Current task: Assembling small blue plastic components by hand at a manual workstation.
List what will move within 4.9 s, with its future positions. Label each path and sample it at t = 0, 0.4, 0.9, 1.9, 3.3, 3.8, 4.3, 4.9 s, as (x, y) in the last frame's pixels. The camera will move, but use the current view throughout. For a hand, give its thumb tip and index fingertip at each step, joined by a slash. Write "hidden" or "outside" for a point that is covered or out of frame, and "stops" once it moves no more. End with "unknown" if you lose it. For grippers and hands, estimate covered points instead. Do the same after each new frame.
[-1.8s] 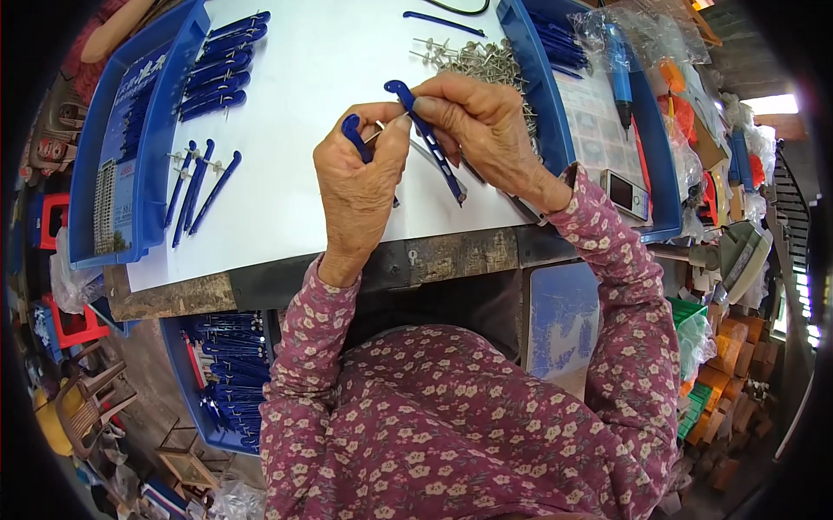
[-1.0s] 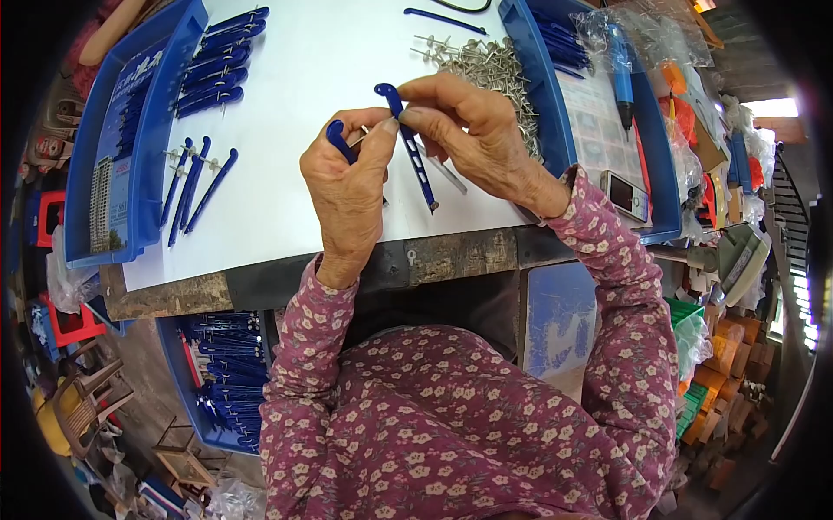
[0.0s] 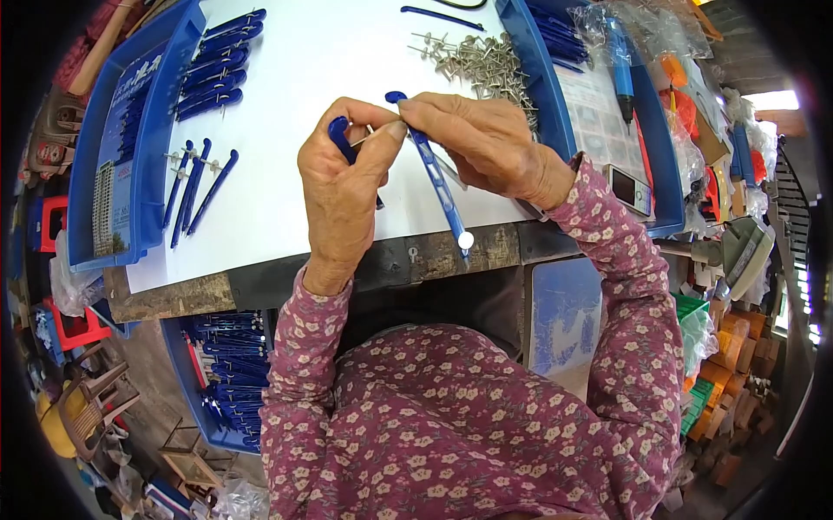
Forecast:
blue plastic arm with metal axle: (357, 162) (365, 134) (383, 138) (368, 129) (350, 147) (355, 151) (370, 132) (368, 139)
slotted blue plastic arm: (435, 174) (429, 61) (397, 94) (416, 143) (410, 138) (425, 158) (449, 101) (397, 97)
left hand: (394, 126)/(394, 131) (404, 124)/(400, 127) (410, 127)/(407, 128) (405, 120)/(398, 122) (383, 110)/(390, 107) (394, 116)/(396, 123) (401, 131)/(395, 130) (406, 134)/(407, 122)
right hand: (432, 127)/(404, 107) (419, 113)/(410, 115) (410, 102)/(411, 131) (415, 109)/(412, 131) (422, 118)/(390, 80) (431, 124)/(398, 80) (429, 134)/(402, 117) (416, 98)/(411, 132)

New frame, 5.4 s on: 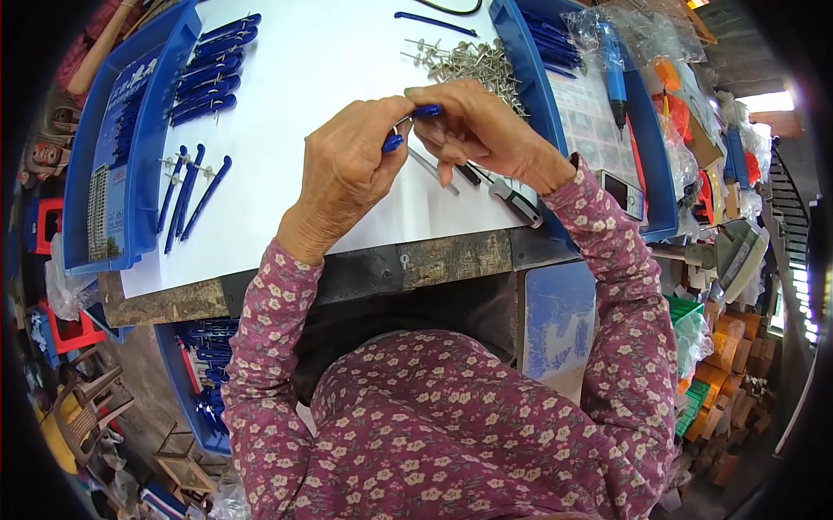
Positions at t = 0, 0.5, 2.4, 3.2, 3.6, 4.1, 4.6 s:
blue plastic arm with metal axle: (380, 143) (330, 126) (365, 148) (326, 137) (332, 158) (341, 156) (359, 147)
slotted blue plastic arm: (428, 113) (389, 132) (394, 117) (387, 139) (383, 156) (425, 177) (392, 86)
left hand: (402, 129)/(409, 106) (381, 116)/(379, 112) (405, 139)/(408, 120) (371, 122)/(376, 112) (366, 122)/(378, 119) (389, 130)/(387, 137) (390, 144)/(384, 135)
right hand: (415, 84)/(446, 140) (417, 87)/(428, 133) (407, 104)/(407, 139) (414, 93)/(415, 138) (409, 121)/(392, 90) (423, 130)/(395, 110) (403, 120)/(406, 144)

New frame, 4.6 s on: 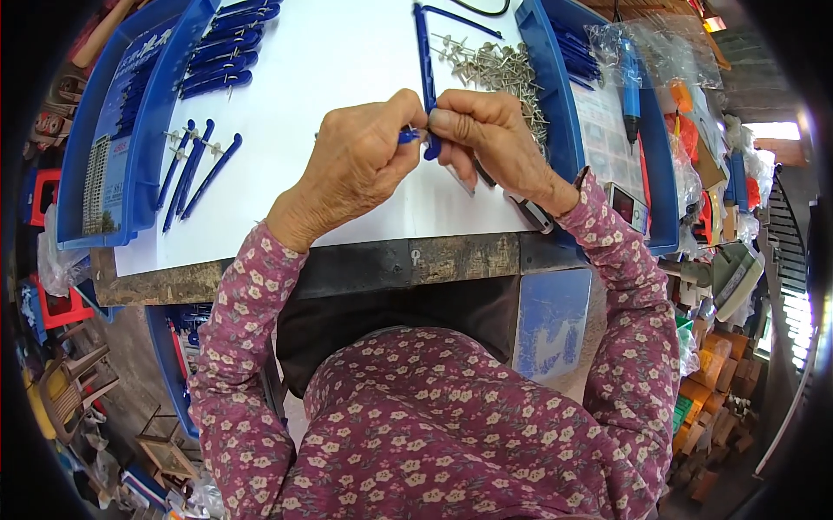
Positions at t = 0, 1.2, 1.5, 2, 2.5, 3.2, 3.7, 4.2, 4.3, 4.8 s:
blue plastic arm with metal axle: (384, 136) (338, 115) (338, 115) (343, 136) (328, 127) (327, 110) (334, 117) (338, 130) (344, 135) (351, 147)
slotted blue plastic arm: (426, 78) (407, 136) (415, 147) (402, 72) (398, 105) (393, 114) (388, 125) (379, 117) (378, 127) (385, 144)
left hand: (416, 137)/(412, 127) (391, 102)/(389, 104) (388, 100)/(391, 103) (392, 130)/(389, 133) (380, 117)/(379, 121) (384, 103)/(382, 106) (387, 114)/(381, 114) (346, 102)/(343, 96) (344, 109)/(342, 99) (333, 118)/(339, 120)
right hand: (434, 114)/(432, 138) (435, 87)/(406, 151) (441, 116)/(400, 175) (433, 108)/(386, 136) (413, 100)/(381, 121) (422, 110)/(393, 146) (459, 106)/(381, 123) (402, 164)/(406, 176) (400, 177)/(412, 183) (405, 193)/(420, 195)

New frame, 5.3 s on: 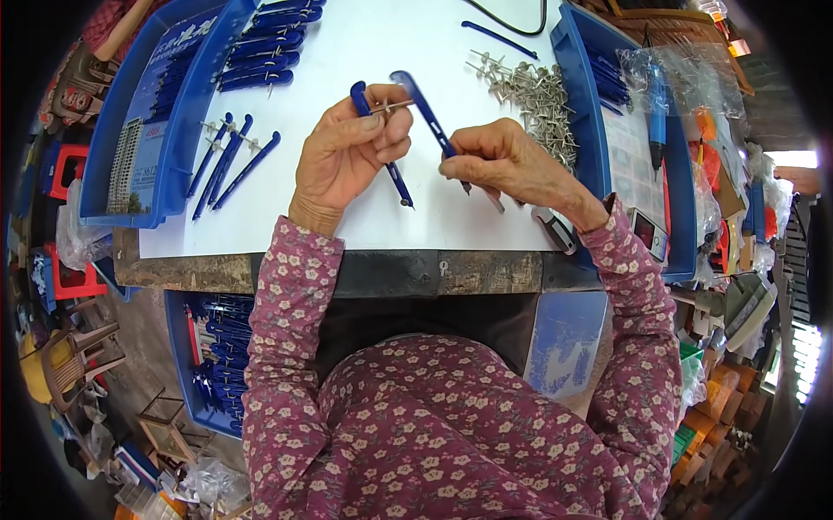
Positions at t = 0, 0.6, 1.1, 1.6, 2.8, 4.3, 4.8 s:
blue plastic arm with metal axle: (381, 144) (415, 147) (384, 138) (392, 144) (392, 143) (396, 142) (410, 147)
slotted blue plastic arm: (433, 127) (446, 140) (440, 133) (459, 121) (465, 88) (446, 115) (470, 97)
left hand: (376, 116)/(408, 91) (420, 130)/(436, 92) (402, 108)/(419, 92) (428, 123)/(437, 118) (417, 120)/(433, 123) (401, 114)/(422, 115) (420, 123)/(440, 127)
right hand: (444, 171)/(455, 184) (437, 174)/(451, 195) (436, 169)/(445, 188) (511, 73)/(438, 110) (490, 103)/(430, 101) (476, 92)/(447, 105) (491, 93)/(443, 90)

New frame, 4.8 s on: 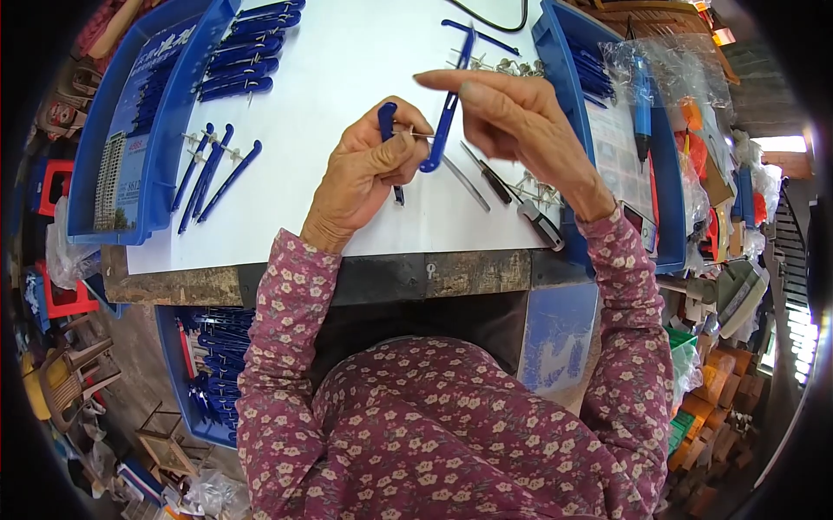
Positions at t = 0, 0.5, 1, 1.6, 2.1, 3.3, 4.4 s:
blue plastic arm with metal axle: (392, 152) (379, 147) (383, 146) (393, 146) (406, 147) (396, 141) (440, 93)
slotted blue plastic arm: (452, 99) (427, 122) (428, 129) (437, 124) (446, 121) (447, 151) (477, 109)
left hand: (401, 128)/(422, 130) (373, 111)/(391, 106) (381, 109)/(397, 105) (391, 118)/(407, 97) (378, 112)/(413, 89) (388, 113)/(414, 97) (457, 164)/(466, 137)
right hand: (473, 95)/(424, 92) (430, 132)/(440, 131) (426, 130)/(444, 160) (430, 118)/(425, 99) (442, 109)/(435, 93) (438, 124)/(425, 101) (469, 113)/(464, 92)

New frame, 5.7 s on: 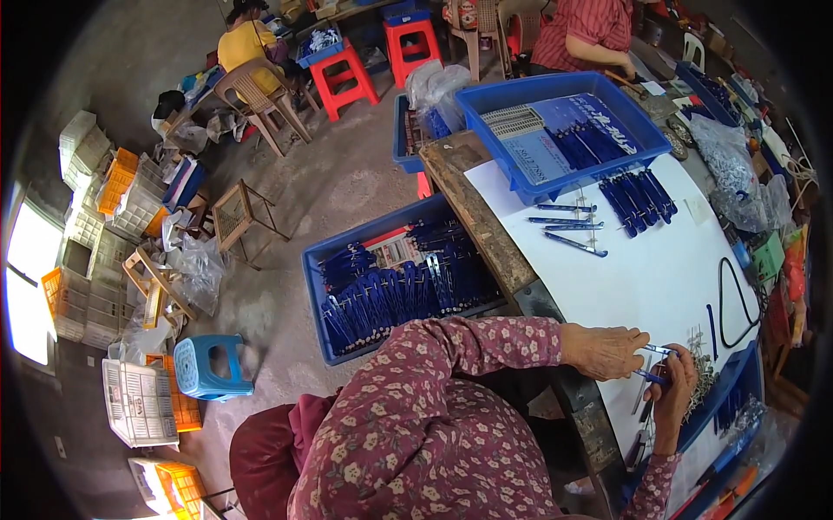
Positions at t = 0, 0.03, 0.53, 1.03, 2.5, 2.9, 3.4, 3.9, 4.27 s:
blue plastic arm with metal axle: (647, 347) (647, 347) (628, 348) (609, 359) (578, 354) (576, 352) stops
slotted blue plastic arm: (649, 377) (650, 377) (626, 379) (601, 385) (566, 372) stops
left hand: (621, 378)/(621, 363) (621, 378)/(621, 362) (597, 369)/(598, 358) (582, 373)/(582, 363) (547, 347)/(560, 345) (548, 346)/(561, 344) (547, 343)/(561, 340) stops
right hand: (676, 355)/(668, 348) (675, 355)/(667, 347) (623, 382)/(641, 345) (608, 393)/(623, 352) (569, 398)/(595, 375) (567, 398)/(593, 374) (563, 399)/(583, 375) stops

